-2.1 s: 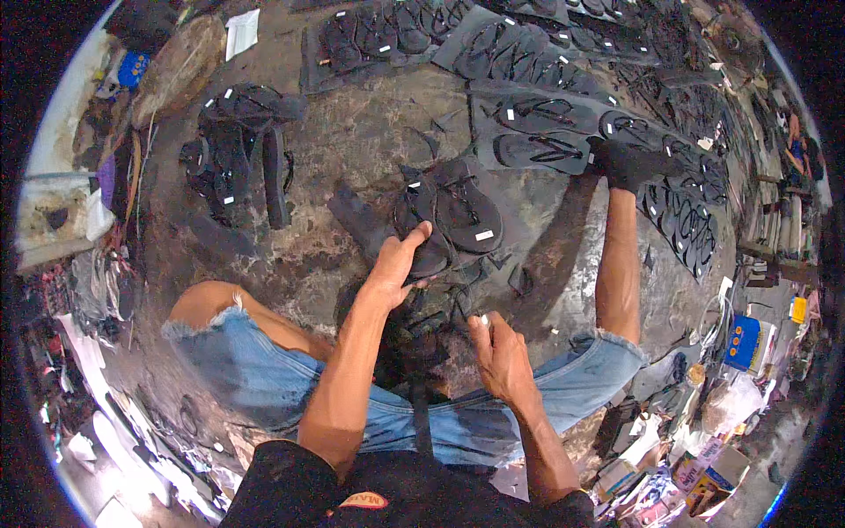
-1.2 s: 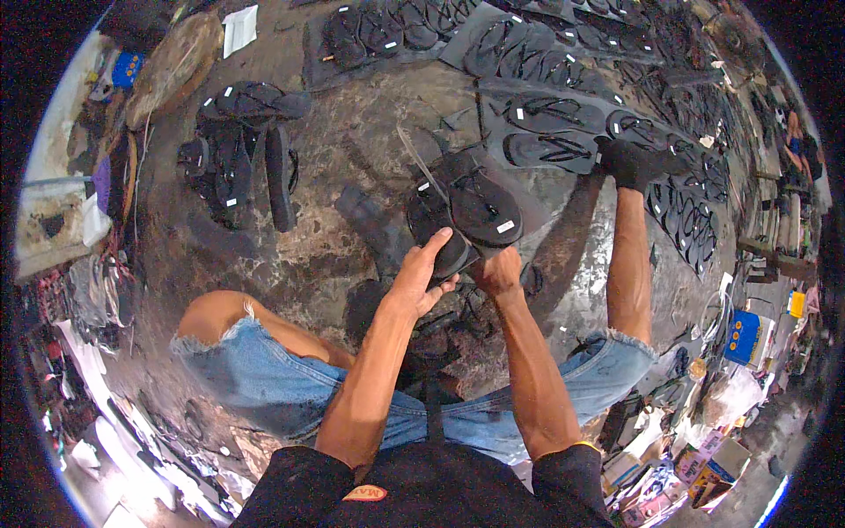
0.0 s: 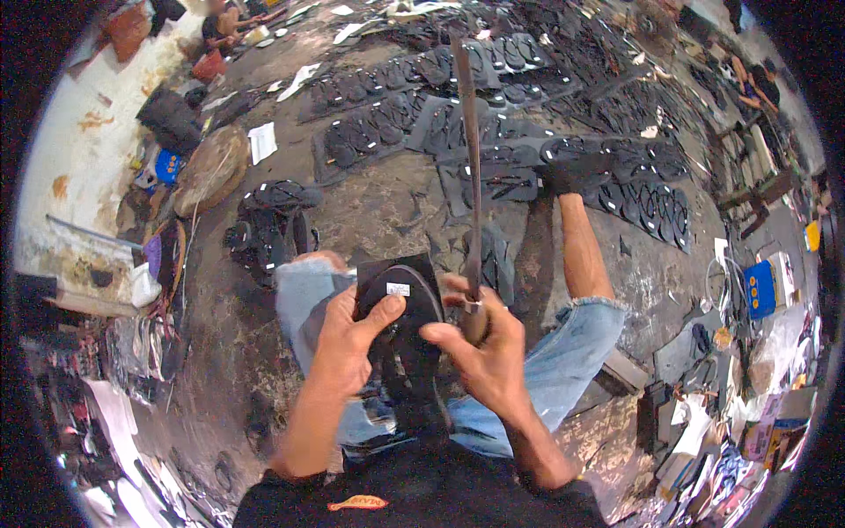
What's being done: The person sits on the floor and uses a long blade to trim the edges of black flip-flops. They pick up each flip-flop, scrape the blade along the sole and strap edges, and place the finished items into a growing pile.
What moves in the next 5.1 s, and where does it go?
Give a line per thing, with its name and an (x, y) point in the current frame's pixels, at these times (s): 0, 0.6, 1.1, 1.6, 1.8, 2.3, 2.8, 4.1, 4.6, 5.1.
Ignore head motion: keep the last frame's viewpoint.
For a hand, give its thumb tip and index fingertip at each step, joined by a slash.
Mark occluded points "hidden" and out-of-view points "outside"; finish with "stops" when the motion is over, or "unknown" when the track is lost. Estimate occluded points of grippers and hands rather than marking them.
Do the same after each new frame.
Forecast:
black flip-flop with white sticker: (404, 346) (400, 402) (402, 403) (356, 240) (385, 259) (391, 306) (385, 322) (387, 413) (389, 422) (372, 283)
long-bladed knife: (473, 198) (444, 381) (376, 299) (477, 184) (476, 273) (453, 297) (437, 347) (445, 395) (376, 327) (554, 276)
left hand: (399, 299)/(401, 284) (406, 338)/(407, 327) (418, 337)/(417, 323) (409, 255)/(411, 236) (405, 242)/(412, 239) (439, 324)/(429, 297) (409, 342)/(404, 315) (383, 334)/(395, 333) (420, 358)/(414, 340) (393, 279)/(401, 267)
right hand: (446, 310)/(459, 282) (482, 430)/(494, 422) (454, 317)/(455, 303) (498, 310)/(484, 276) (506, 369)/(495, 366) (489, 351)/(501, 346) (482, 410)/(489, 405) (490, 448)/(492, 434) (460, 352)/(473, 355) (545, 333)/(528, 331)

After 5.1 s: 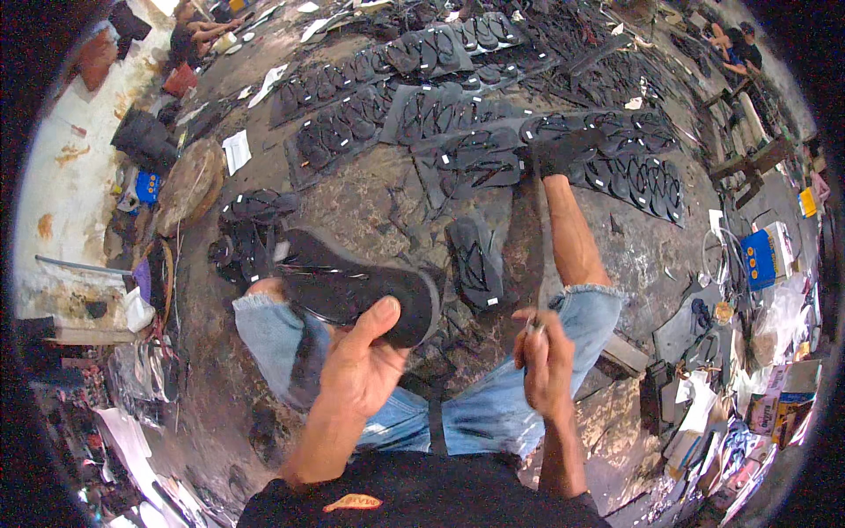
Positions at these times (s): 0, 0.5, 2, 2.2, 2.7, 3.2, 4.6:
black flip-flop with white sticker: (354, 289) (372, 318) (273, 194) stops
black flip-flop with white sticker: (475, 264) (475, 264) (510, 259) (486, 316) (370, 406) (380, 382) (391, 313)
long-bladed knife: (539, 271) (457, 338) (631, 261) (641, 252) (438, 392) (372, 331) (434, 331)
left hand: (363, 295)/(371, 280) (398, 344)/(400, 315) (506, 264)/(498, 255) (460, 283)/(432, 252) (354, 351)/(357, 339) (377, 356)/(376, 345) (406, 353)/(392, 317)
right hand: (532, 333)/(515, 329) (498, 399)/(507, 391) (552, 310)/(566, 295) (522, 307)/(537, 289) (489, 454)/(493, 444) (444, 373)/(459, 369) (485, 397)/(498, 385)

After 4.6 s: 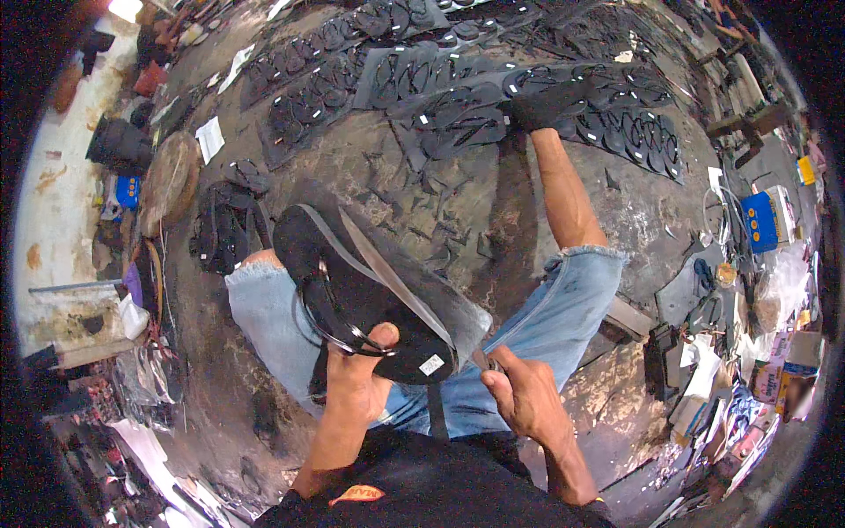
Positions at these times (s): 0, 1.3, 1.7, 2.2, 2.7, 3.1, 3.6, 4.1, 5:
black flip-flop with white sticker: (367, 293) (352, 323) (376, 356) (355, 386) (350, 381) (358, 356) (318, 263) (347, 290) (352, 310)
long-bladed knife: (420, 306) (313, 215) (380, 171) (454, 313) (387, 303) (332, 266) (384, 287) (428, 304) (332, 246)
left hand: (388, 336)/(372, 296) (385, 381)/(362, 343) (399, 412)/(383, 396) (323, 294)/(353, 298) (360, 323)/(364, 303) (390, 333)/(391, 308) (331, 277)/(342, 254) (380, 322)/(374, 284) (394, 383)/(373, 315)
right hand: (480, 375)/(494, 361) (377, 264)/(394, 257) (393, 220)/(373, 264) (456, 356)/(454, 334) (462, 355)/(478, 342) (401, 274)/(423, 289) (502, 368)/(491, 347) (487, 375)/(498, 360) (400, 309)/(419, 300)

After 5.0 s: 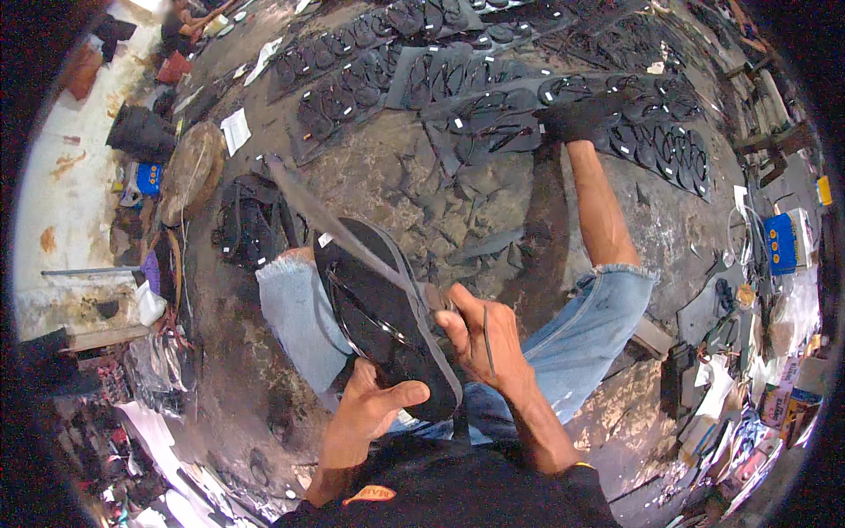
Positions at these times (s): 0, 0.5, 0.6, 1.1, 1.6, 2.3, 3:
black flip-flop with white sticker: (387, 321) (367, 304) (301, 262) (295, 225) hidden hidden hidden
long-bladed knife: (367, 253) (435, 199) (461, 230) (596, 229) (709, 298) (640, 375) (637, 312)
left hand: (425, 396)/(406, 325) (410, 388)/(416, 335) (346, 318)/(357, 285) (316, 244)/(289, 241) (225, 231)/(234, 230) (303, 117)/(298, 109) (434, 138)/(426, 144)
right hand: (435, 321)/(454, 312) (453, 250)/(443, 277) (479, 265)/(467, 287) (586, 265)/(568, 272) (680, 343)/(667, 345) (622, 396)/(618, 394) (621, 368)/(619, 366)

